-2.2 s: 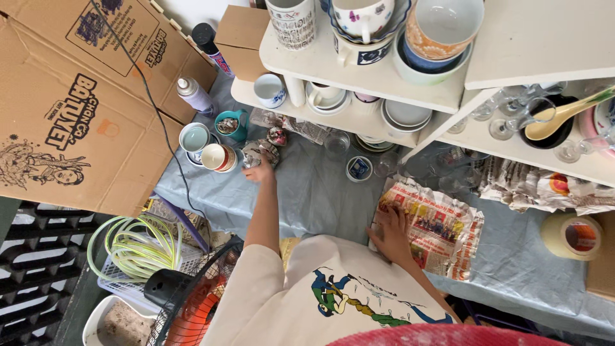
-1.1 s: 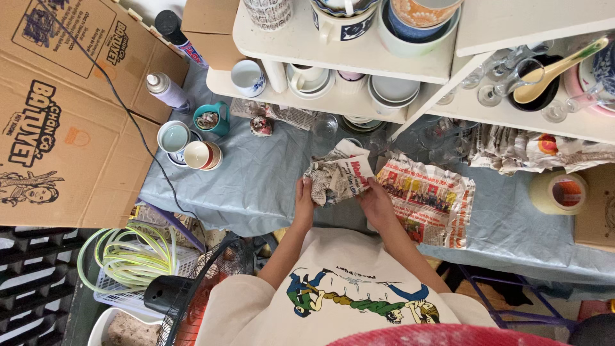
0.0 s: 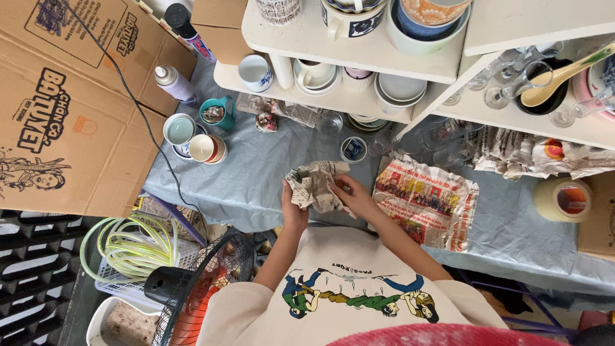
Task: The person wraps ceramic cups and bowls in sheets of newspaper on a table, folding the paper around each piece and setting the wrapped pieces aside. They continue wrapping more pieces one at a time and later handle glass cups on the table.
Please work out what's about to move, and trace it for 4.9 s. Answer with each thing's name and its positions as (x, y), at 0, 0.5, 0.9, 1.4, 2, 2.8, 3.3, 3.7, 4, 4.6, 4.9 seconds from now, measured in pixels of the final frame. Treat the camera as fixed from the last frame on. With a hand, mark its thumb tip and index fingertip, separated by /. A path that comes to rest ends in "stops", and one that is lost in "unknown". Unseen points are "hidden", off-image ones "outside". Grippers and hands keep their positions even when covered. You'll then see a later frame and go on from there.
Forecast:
grey newspaper sheet with green photo: (317, 185) (318, 189) (307, 186) (298, 189) (304, 200) (279, 193) (290, 195) (313, 183) (311, 183) (315, 184) (320, 188)
small white dish with red pattern: hidden hidden hidden hidden (312, 162) (296, 130) stops
left hand: (283, 184)/(299, 177) (293, 176)/(300, 186) (275, 175)/(288, 167) (276, 175)/(288, 168) (269, 188)/(280, 176) (238, 187)/(255, 178) (248, 175)/(268, 168) (286, 186)/(266, 168) (276, 190)/(271, 176) (277, 191)/(272, 175) (259, 180)/(264, 172)
right hand: (331, 187)/(331, 183) (334, 185)/(326, 171) (325, 184)/(322, 169) (325, 168)/(310, 181) (328, 159)/(322, 161) (294, 132)/(294, 136) (336, 183)/(333, 178) (356, 186)/(357, 181) (372, 170)/(372, 165) (334, 178)/(340, 169) (357, 170)/(354, 161)

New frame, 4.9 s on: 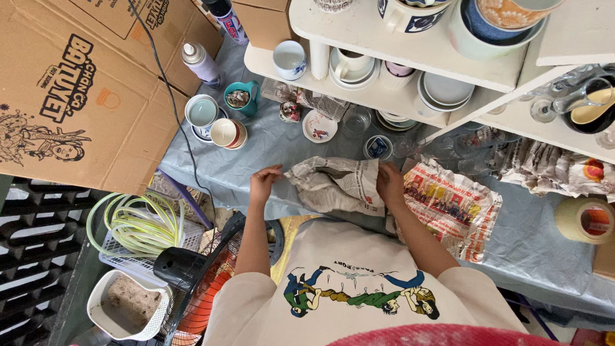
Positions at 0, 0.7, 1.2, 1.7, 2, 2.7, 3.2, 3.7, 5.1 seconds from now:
grey newspaper sheet with green photo: (336, 185) (344, 185) (346, 184) (347, 183) (342, 187) (344, 188) (331, 193) (432, 221) (452, 218)
left hand: (275, 171)/(281, 163) (304, 170)/(304, 169) (336, 178)/(321, 178) (325, 171)/(321, 179) (308, 185)/(298, 181) (318, 181)/(288, 160) (306, 192)/(306, 183) (396, 198)/(394, 183) (336, 173)/(335, 162)
right hand: (377, 171)/(375, 161) (370, 183)/(373, 183) (373, 179)/(369, 182) (369, 188)/(370, 186) (373, 195)/(387, 182) (331, 204)/(331, 176) (351, 201)/(382, 174) (467, 222)/(492, 212) (435, 210)/(439, 199)

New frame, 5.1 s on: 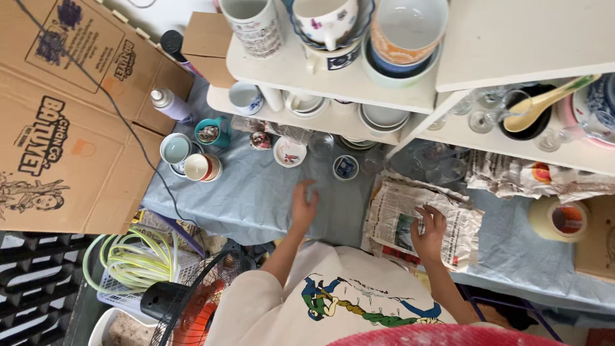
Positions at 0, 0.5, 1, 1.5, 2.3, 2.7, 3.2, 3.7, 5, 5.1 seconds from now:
brownish newspaper sheet: (260, 140) (262, 141) (302, 194) (336, 186) (367, 191) (361, 182) (355, 190) (359, 177) (334, 188) (328, 184)
left hand: (315, 192)/(313, 181) (275, 132)/(257, 128) (294, 185)/(302, 181) (332, 186)/(332, 176) (341, 173)/(349, 170) (356, 186)/(354, 174) (347, 175)/(349, 169) (340, 174)/(338, 162) (318, 180)/(328, 183) (312, 182)/(321, 181)
right hand: (416, 219)/(417, 208) (378, 208)/(379, 198) (314, 205)/(309, 194) (339, 199)/(341, 188) (404, 189)/(397, 181) (359, 196)/(366, 185) (362, 200)/(367, 197) (349, 200)/(366, 184) (338, 213)/(347, 185) (336, 216)/(340, 184)

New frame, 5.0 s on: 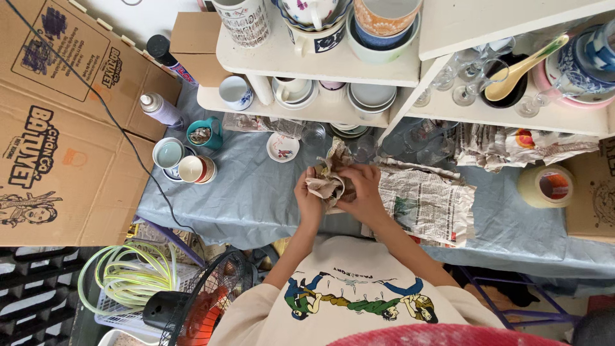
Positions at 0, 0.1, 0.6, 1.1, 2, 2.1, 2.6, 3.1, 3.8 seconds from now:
brownish newspaper sheet: (329, 175) (322, 172) (260, 181) (247, 199) (295, 181) (316, 179) (372, 190) (421, 212) (403, 205)
small white cup: (335, 188) (334, 187) (324, 173) (230, 80) (233, 96) stops
left hand: (311, 172)/(321, 175) (306, 174)/(315, 173) (231, 186)/(234, 179) (220, 206)/(224, 198) (250, 169)/(258, 158) (251, 174)/(250, 164) (344, 175)/(319, 157) (374, 216)/(369, 213) (391, 213)/(388, 189)
right hand: (334, 201)/(340, 173) (333, 204)/(334, 172) (323, 187)/(326, 160) (238, 96)/(238, 90) (312, 171)/(309, 156) (333, 165)/(334, 154) (401, 195)/(405, 205) (456, 208)/(474, 200) (395, 220)/(405, 194)

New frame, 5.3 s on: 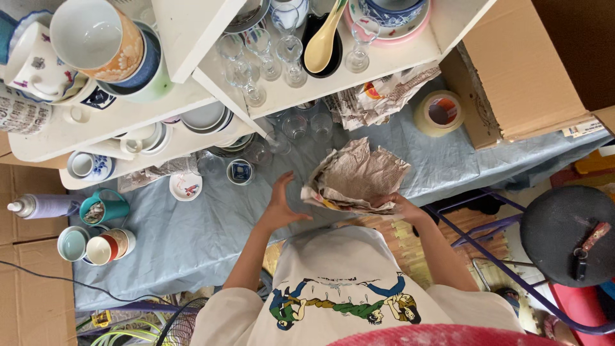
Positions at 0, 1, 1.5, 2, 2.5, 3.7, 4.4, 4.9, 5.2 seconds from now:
stack of newspaper sheets with red print: (354, 185) (368, 176) (367, 173) (357, 188) (242, 208) (117, 179) (114, 179) (86, 178) (75, 180)
left hand: (310, 217)/(291, 174) (343, 173)/(333, 174) (341, 174)/(333, 144) (339, 181)/(339, 171) (231, 199)/(233, 198) (129, 158)/(128, 150) (176, 182)/(183, 166) (157, 140)/(171, 128) (166, 145)/(173, 133)
right hand: (375, 212)/(373, 194) (340, 185)/(345, 160) (345, 185)/(352, 157) (376, 183)/(400, 168) (281, 191)/(279, 182) (193, 134)/(184, 135) (201, 127)/(189, 126) (175, 172)/(187, 181) (167, 172)/(165, 149)

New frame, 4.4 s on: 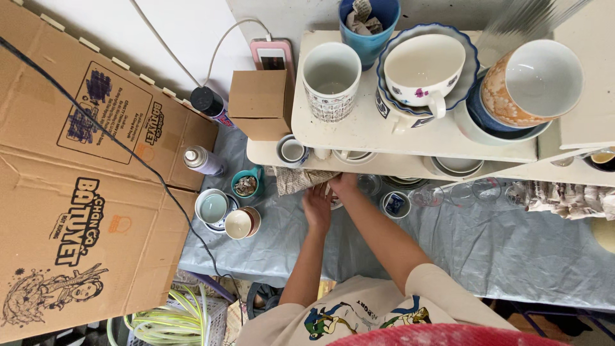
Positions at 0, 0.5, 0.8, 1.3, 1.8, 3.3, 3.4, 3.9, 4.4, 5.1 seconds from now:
stack of newspaper sheets with red print: (302, 180) (290, 173) (287, 173) (272, 168) (277, 171) (286, 186) stops
small newspaper-wrapped bundle: (246, 185) (246, 185) (246, 185) (246, 185) (246, 185) hidden hidden (245, 173) (241, 190) (302, 223)
left hand: (305, 186)/(314, 173) (307, 142)/(321, 134) (313, 149)/(321, 139) (300, 169)/(290, 165) (325, 163)/(321, 156) (249, 170)/(241, 167) (250, 172)/(242, 167) (245, 164)/(239, 162) (233, 194)/(232, 192) (248, 163)/(249, 165)
right hand: (351, 146)/(337, 139) (309, 178)/(312, 188) (305, 175)/(312, 153) (300, 156)/(305, 141) (310, 150)/(318, 135) (298, 212)/(292, 199) (285, 204)/(281, 185) (261, 171)/(257, 154) (257, 173)/(258, 165) (257, 183)/(254, 158)

